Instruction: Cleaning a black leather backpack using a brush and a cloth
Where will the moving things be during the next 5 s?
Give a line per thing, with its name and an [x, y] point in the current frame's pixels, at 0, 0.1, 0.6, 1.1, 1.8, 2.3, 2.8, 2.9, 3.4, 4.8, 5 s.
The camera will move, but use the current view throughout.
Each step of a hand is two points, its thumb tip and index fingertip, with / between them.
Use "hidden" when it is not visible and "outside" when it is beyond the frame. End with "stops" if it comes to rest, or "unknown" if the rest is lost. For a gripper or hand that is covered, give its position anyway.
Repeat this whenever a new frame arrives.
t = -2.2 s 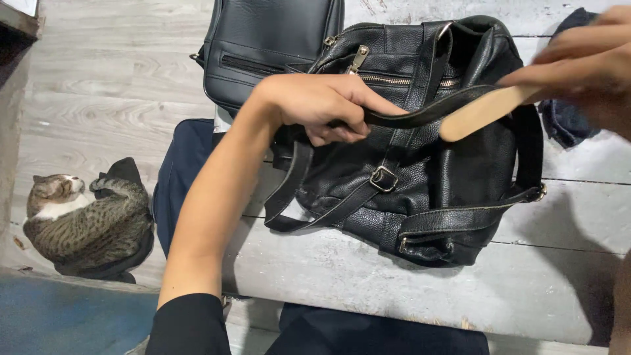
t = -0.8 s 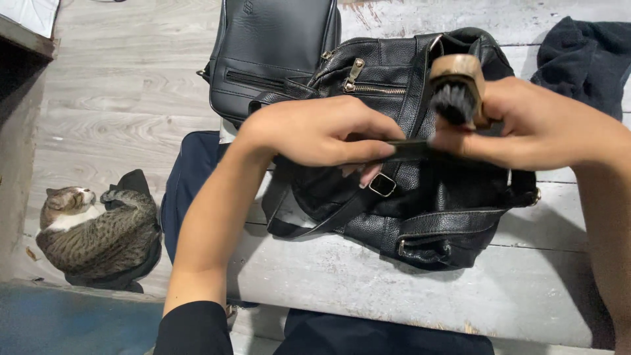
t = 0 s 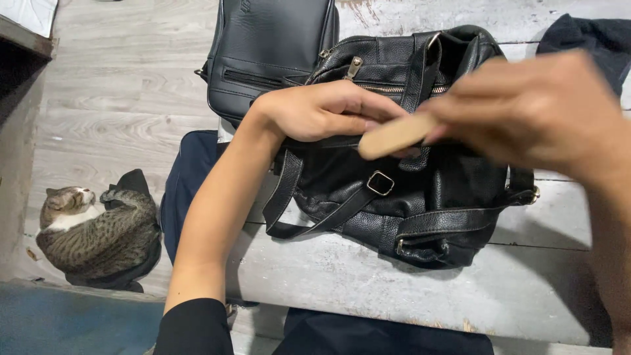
wooden brush with black bristles: [414, 129] [444, 107] [413, 146] [400, 141] [480, 93] [454, 106] [566, 52] [563, 43] [491, 99] [400, 144] [432, 110]
left hand: [377, 130]/[411, 129] [378, 130]/[410, 127] [379, 131]/[415, 124] [378, 132]/[419, 118] [359, 110]/[407, 105] [402, 122]/[377, 123] [367, 146]/[343, 145] [377, 168]/[376, 151] [401, 165]/[381, 170] [407, 96]/[441, 81] [404, 84]/[431, 77]
right hand: [436, 128]/[426, 108] [451, 126]/[441, 100] [439, 131]/[435, 122] [420, 133]/[417, 121] [506, 101]/[497, 80] [460, 172]/[475, 139] [526, 118]/[565, 89] [509, 127]/[563, 88] [479, 181]/[465, 144] [419, 137]/[440, 138] [432, 110]/[471, 124]

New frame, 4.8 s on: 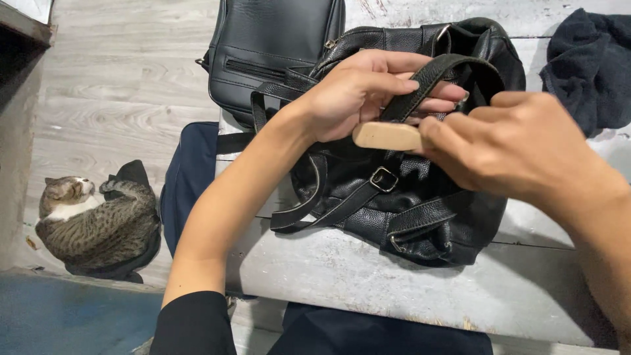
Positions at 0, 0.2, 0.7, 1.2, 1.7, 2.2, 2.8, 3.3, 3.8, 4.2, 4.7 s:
wooden brush with black bristles: [406, 138] [441, 103] [419, 126] [468, 72] [459, 74] [448, 94] [468, 93] [474, 99] [498, 84] [481, 112] [439, 146]
black leather backpack: [409, 145] [406, 145] [401, 144] [403, 143] [403, 142] [394, 143] [401, 148] stops
left hand: [416, 87]/[451, 72] [413, 75]/[441, 68] [412, 64]/[432, 78] [422, 103]/[440, 61] [417, 94]/[439, 53] [407, 95]/[429, 60] [415, 105]/[436, 69] [394, 106]/[430, 79] [404, 108]/[381, 123] [426, 131]/[421, 150] [401, 145]/[454, 74]
right hand: [426, 131]/[449, 132] [441, 103]/[481, 118] [439, 113]/[469, 124] [467, 86]/[522, 108] [468, 85]/[504, 98] [457, 99]/[495, 122] [465, 104]/[496, 127] [471, 114]/[499, 124] [454, 143]/[486, 124] [475, 138]/[508, 126] [449, 154]/[477, 168]

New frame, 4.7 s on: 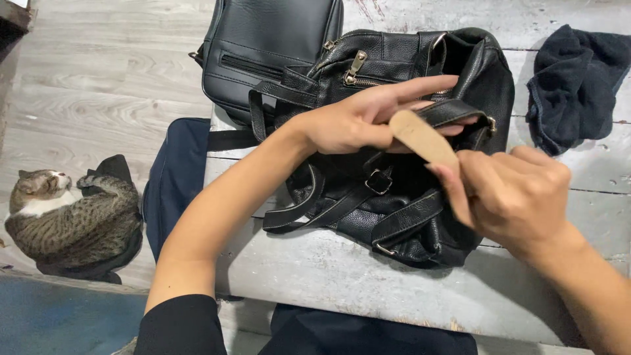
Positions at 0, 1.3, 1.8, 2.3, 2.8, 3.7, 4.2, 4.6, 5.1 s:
wooden brush with black bristles: [437, 151] [452, 127] [505, 92] [505, 117] [476, 135] [447, 153] [477, 118] [468, 126] [460, 133]
left hand: [402, 148]/[456, 81] [398, 137]/[448, 72] [384, 136]/[449, 117] [445, 164]/[426, 139] [432, 133]/[439, 134] [415, 168]/[443, 121] [410, 163]/[444, 123] [409, 159]/[448, 115] [409, 161]/[444, 123]
right hand: [448, 160]/[472, 174] [460, 141]/[488, 167] [462, 142]/[483, 128] [449, 162]/[475, 135] [485, 148]/[525, 172] [451, 160]/[493, 186] [471, 139]/[511, 170] [465, 143]/[503, 176] [463, 147]/[507, 169]

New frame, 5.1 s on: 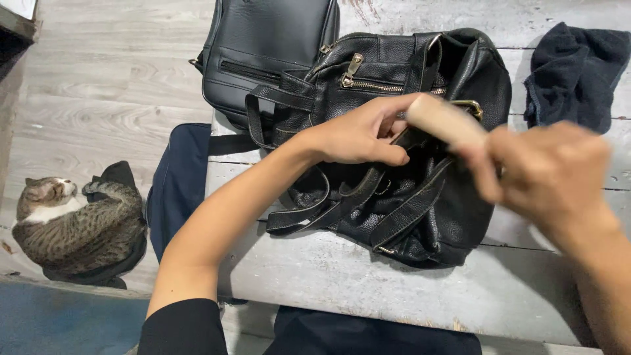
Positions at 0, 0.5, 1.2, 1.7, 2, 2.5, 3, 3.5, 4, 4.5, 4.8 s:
wooden brush with black bristles: [458, 131] [509, 78] [496, 128] [457, 185] [553, 92] [461, 143] [453, 145] [473, 124] [455, 140] [480, 103] [475, 115]
left hand: [407, 160]/[442, 121] [406, 150]/[431, 137] [467, 150]/[427, 175] [451, 157]/[458, 164] [441, 155]/[446, 159] [437, 148]/[441, 150] [431, 148]/[443, 149] [439, 143]/[438, 152] [431, 153]/[439, 153] [418, 170]/[419, 169] [437, 170]/[450, 133]
right hand: [461, 145]/[506, 166] [503, 109]/[526, 145] [452, 176]/[486, 158] [484, 158]/[478, 141] [482, 143]/[506, 122] [474, 157]/[507, 188] [462, 156]/[504, 190] [470, 138]/[520, 179] [456, 154]/[502, 186] [468, 164]/[460, 146] [447, 188]/[466, 163]

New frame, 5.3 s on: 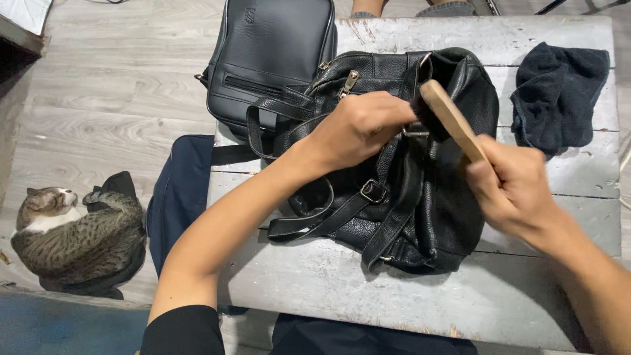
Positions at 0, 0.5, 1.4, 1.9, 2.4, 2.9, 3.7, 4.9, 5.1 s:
wooden brush with black bristles: [456, 126] [423, 179] [428, 183] [447, 148] [423, 185] [447, 142] [535, 94] [474, 115] [452, 148]
left hand: [391, 122]/[412, 118] [393, 124]/[427, 106] [408, 130]/[429, 120] [403, 129]/[424, 114] [394, 131]/[425, 114] [406, 128]/[423, 112] [440, 160]/[431, 138] [414, 160]/[440, 110] [405, 161]/[438, 111]
right hand: [463, 168]/[475, 181] [442, 180]/[458, 185] [448, 184]/[459, 181] [453, 166]/[462, 160] [445, 184]/[448, 182] [453, 159]/[466, 157] [453, 138]/[503, 157] [474, 134]/[490, 143] [467, 158]/[480, 160]

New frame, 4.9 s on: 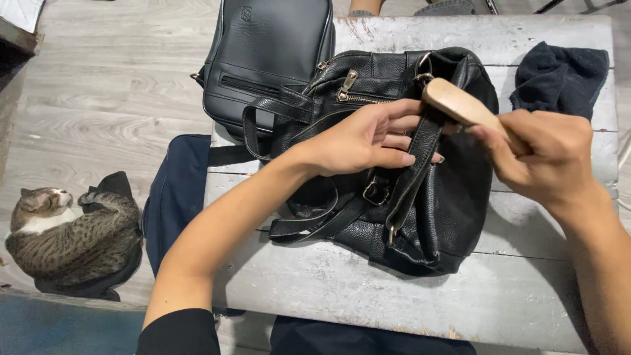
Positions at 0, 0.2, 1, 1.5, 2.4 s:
wooden brush with black bristles: [476, 116] [454, 151] [449, 158] [425, 199] [422, 200]
left hand: [416, 163]/[443, 111] [406, 163]/[441, 112] [413, 99]/[436, 125] [429, 133]/[436, 120] [416, 103]/[432, 126]
right hand: [477, 136]/[493, 145] [470, 160]/[482, 163] [462, 173]/[477, 180] [443, 207]/[472, 212] [438, 204]/[463, 208]

